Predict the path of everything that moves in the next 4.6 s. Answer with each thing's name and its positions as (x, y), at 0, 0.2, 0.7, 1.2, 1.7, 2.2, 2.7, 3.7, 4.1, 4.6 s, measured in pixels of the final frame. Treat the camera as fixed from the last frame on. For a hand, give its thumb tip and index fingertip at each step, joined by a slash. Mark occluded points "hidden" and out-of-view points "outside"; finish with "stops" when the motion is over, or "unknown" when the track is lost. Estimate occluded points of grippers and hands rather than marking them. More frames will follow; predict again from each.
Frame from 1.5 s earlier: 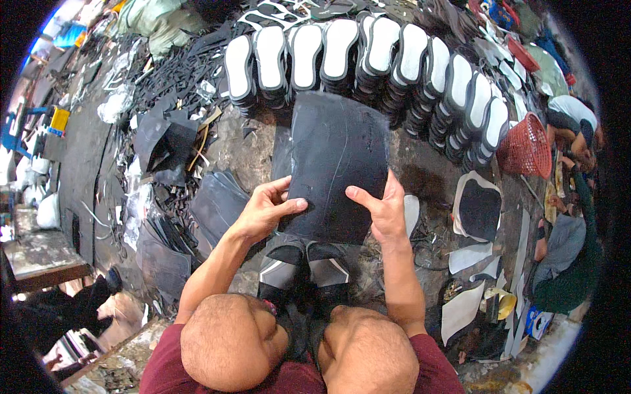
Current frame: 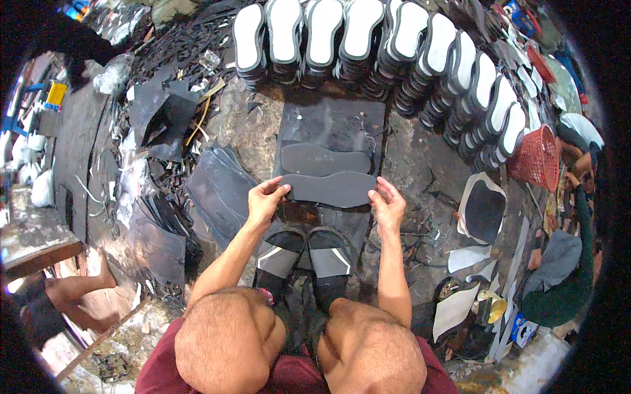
black rubber sheet: (330, 133) (330, 133) (330, 133) (330, 133) (330, 133) (330, 133) (330, 133) (234, 225) (233, 245) (261, 214)
dark gray shoe sole: (330, 188) (328, 191) (326, 192) (324, 191) (319, 190) (325, 190) (309, 189) (290, 181) (302, 197) hidden
left hand: (289, 188)/(282, 178) (289, 188)/(283, 180) (286, 188)/(282, 182) (285, 187)/(280, 179) (286, 188)/(292, 163) (287, 184)/(284, 175) (274, 178)/(279, 169) (253, 101)/(271, 144) (272, 110)/(299, 151) (284, 119)/(307, 154)
right hand: (370, 193)/(377, 178) (368, 194)/(374, 182) (363, 192)/(370, 184) (359, 191)/(368, 186) (353, 187)/(347, 174) (357, 192)/(376, 187) (345, 189)/(350, 175) (317, 235)/(319, 228) (327, 254)/(331, 254) (339, 190)/(368, 169)

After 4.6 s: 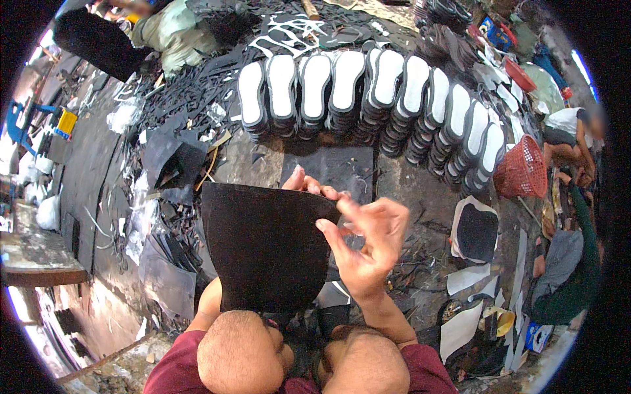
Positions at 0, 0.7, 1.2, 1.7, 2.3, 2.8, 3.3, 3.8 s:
black rubber sheet: (268, 244) (316, 241) (302, 261) (199, 165) (157, 159) stops
left hand: (285, 167)/(305, 194) (290, 242)/(304, 204) (282, 244)/(304, 207) (152, 175)/(164, 169) (239, 257)/(237, 254) (153, 262)/(161, 244) outside/(186, 348) (204, 294)/(202, 285)
right hand: (331, 221)/(351, 201) (319, 231)/(321, 206) (301, 216)/(299, 200) (428, 166)/(412, 137) (426, 308)/(438, 290) (445, 293)/(482, 269) (209, 393)/(162, 305) unknown

